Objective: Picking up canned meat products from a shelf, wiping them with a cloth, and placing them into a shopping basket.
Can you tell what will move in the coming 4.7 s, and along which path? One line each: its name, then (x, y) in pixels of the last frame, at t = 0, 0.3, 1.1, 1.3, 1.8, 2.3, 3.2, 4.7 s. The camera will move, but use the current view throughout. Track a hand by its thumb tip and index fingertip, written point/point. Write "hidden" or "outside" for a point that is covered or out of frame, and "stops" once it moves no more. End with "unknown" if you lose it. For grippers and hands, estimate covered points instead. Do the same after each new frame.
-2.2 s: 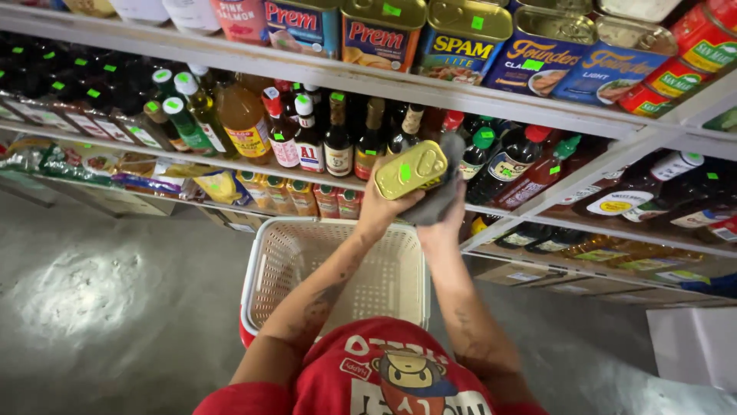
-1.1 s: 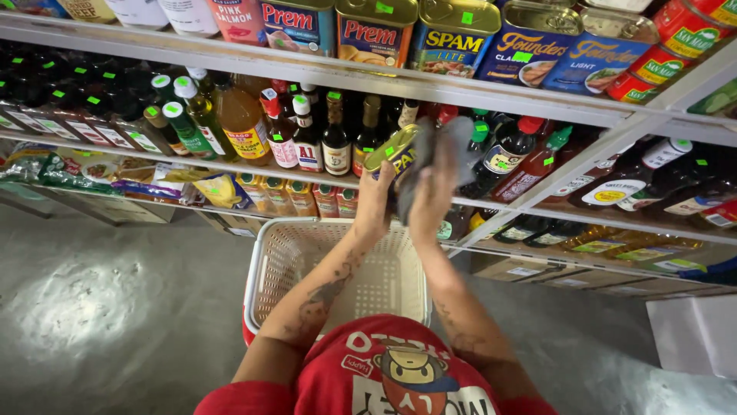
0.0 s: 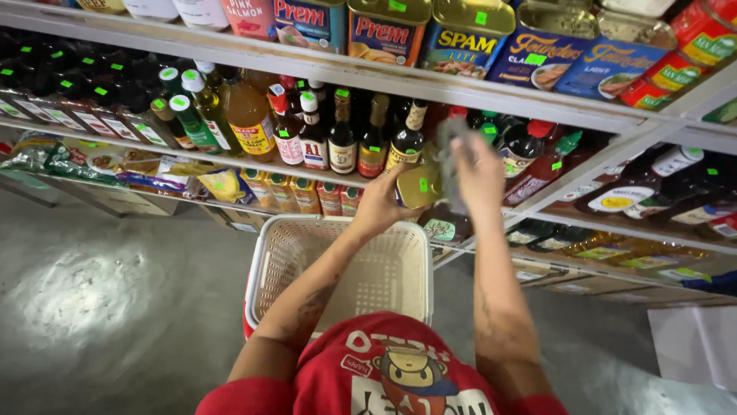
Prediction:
blue SPAM can with gold lid: (419, 184) (414, 193) (404, 171) (402, 156) (399, 145) (466, 25) outside outside
gray cloth: (450, 156) (430, 152) (439, 181) (415, 203) (411, 197) (534, 103) hidden hidden
left hand: (425, 213)/(415, 169) (426, 218)/(420, 172) (396, 156)/(391, 152) (406, 160)/(386, 142) (416, 167)/(385, 137) (454, 84)/(451, 1) outside outside
right hand: (448, 149)/(446, 143) (421, 155)/(428, 160) (454, 160)/(444, 155) (426, 193)/(420, 177) (427, 172)/(424, 166) (482, 79)/outside outside outside

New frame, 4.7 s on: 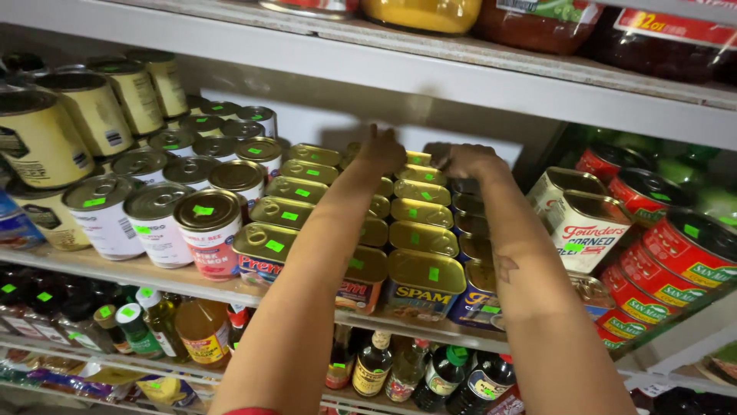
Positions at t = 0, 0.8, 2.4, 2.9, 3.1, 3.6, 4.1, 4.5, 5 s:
gray cloth: hidden (444, 275) hidden outside outside outside (396, 330) (406, 343) outside
Prem can with gold lid: (362, 280) (348, 284) outside outside outside outside stops
Prem can with gold lid: (373, 232) (373, 232) (373, 232) (373, 232) (373, 232) (373, 232) (356, 233) (358, 233) (354, 397)
left hand: (401, 153)/(398, 152) (337, 264)/(342, 256) outside outside outside outside/(306, 406) (336, 253)/(341, 243) (329, 241)/(344, 230) (327, 387)/(359, 363)
right hand: (447, 172)/(450, 168) (387, 296)/(387, 289) outside outside outside outside (358, 283)/(368, 252) (358, 298)/(386, 245) outside/(389, 374)

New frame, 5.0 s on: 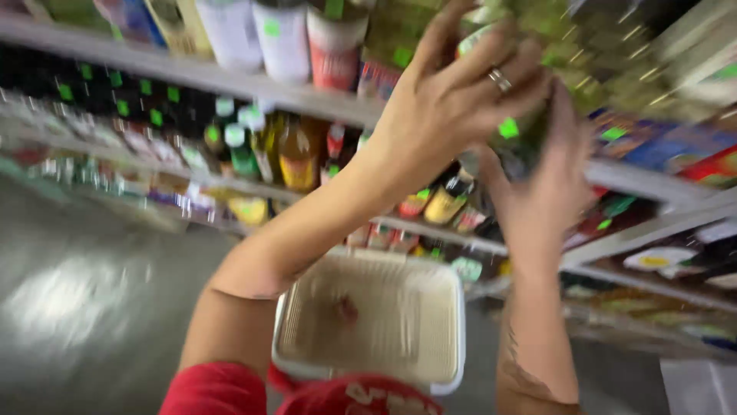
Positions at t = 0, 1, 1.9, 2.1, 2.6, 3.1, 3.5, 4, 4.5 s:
gray cloth: (489, 179) hidden hidden (514, 26) (620, 4) (400, 314) (392, 313) (382, 311) hidden
Prem can with gold lid: (510, 121) (331, 317) hidden hidden (327, 321) (327, 321) (327, 321) hidden hidden
Prem can with gold lid: hidden hidden outside outside outside (378, 286) (346, 326) hidden hidden
left hand: (487, 111)/(546, 71) (344, 331)/(342, 329) outside outside outside (368, 301)/(385, 267) (351, 330)/(343, 312) (359, 300)/(361, 294) outside
right hand: (465, 149)/(563, 91) (351, 337)/(354, 337) outside (494, 2)/outside (574, 19)/outside (391, 314)/(397, 282) (359, 327)/(360, 321) (371, 298)/(375, 290) outside

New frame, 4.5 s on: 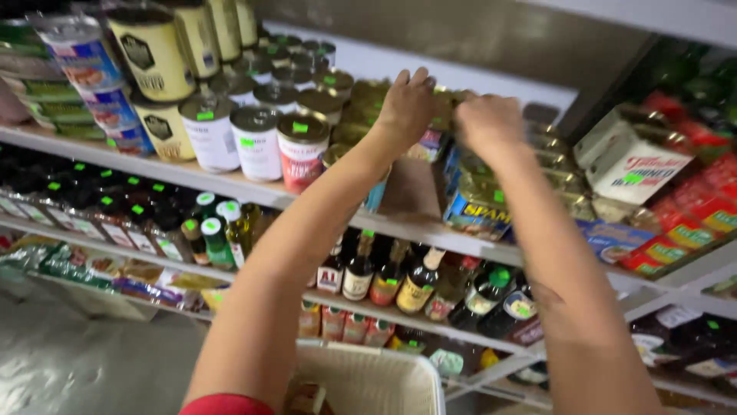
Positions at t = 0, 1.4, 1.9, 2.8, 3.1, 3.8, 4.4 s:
Prem can with gold lid: (433, 129) outside outside hidden hidden hidden hidden
Prem can with gold lid: hidden hidden hidden (424, 123) (418, 115) (472, 106) outside
left hand: (423, 107)/(426, 107) outside/(362, 391) outside (421, 88)/(422, 89) (403, 106)/(405, 102) (420, 146)/(421, 136) outside
right hand: (475, 134)/(475, 133) outside/(375, 395) outside (461, 112)/(464, 109) (439, 126)/(440, 101) (463, 139)/(485, 89) outside

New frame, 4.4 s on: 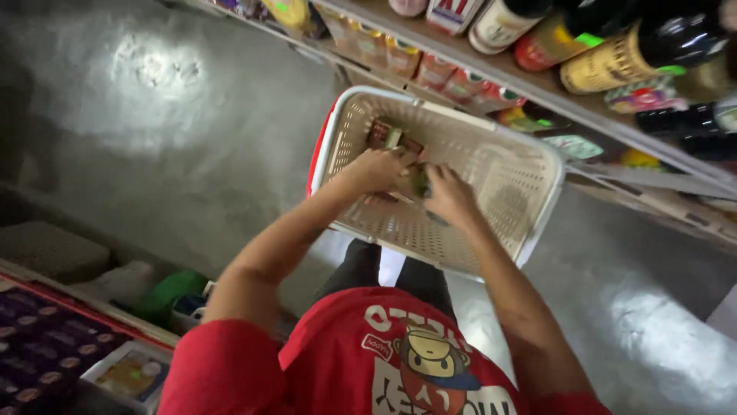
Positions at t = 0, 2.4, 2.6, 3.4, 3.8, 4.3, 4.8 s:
gray cloth: (435, 211) hidden outside (446, 174) outside hidden outside

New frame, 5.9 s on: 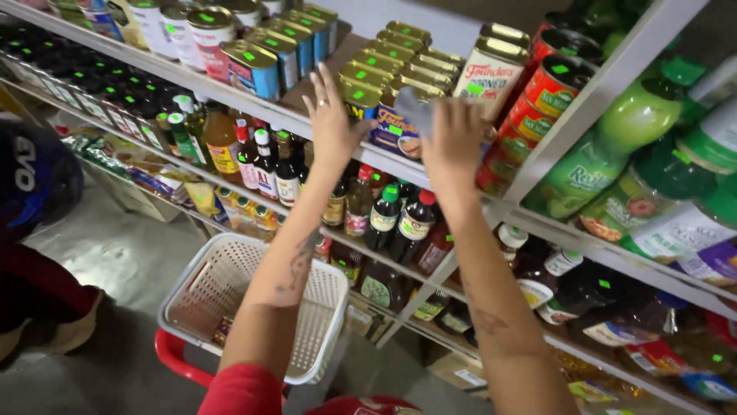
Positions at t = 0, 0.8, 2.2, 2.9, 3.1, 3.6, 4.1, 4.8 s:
gray cloth: (419, 113) (444, 116) (456, 125) (387, 117) (443, 128) (489, 131) (646, 179) outside
left hand: (376, 126)/(319, 70) (396, 124)/(389, 95) (400, 124)/(379, 57) (351, 116)/(327, 58) (391, 134)/(386, 72) (445, 155)/(457, 114) (588, 199)/(611, 170) outside
right hand: (424, 130)/(433, 112) (434, 136)/(421, 109) (449, 147)/(433, 109) (404, 132)/(370, 104) (447, 147)/(420, 112) (481, 166)/(465, 138) (588, 196)/(621, 155) outside

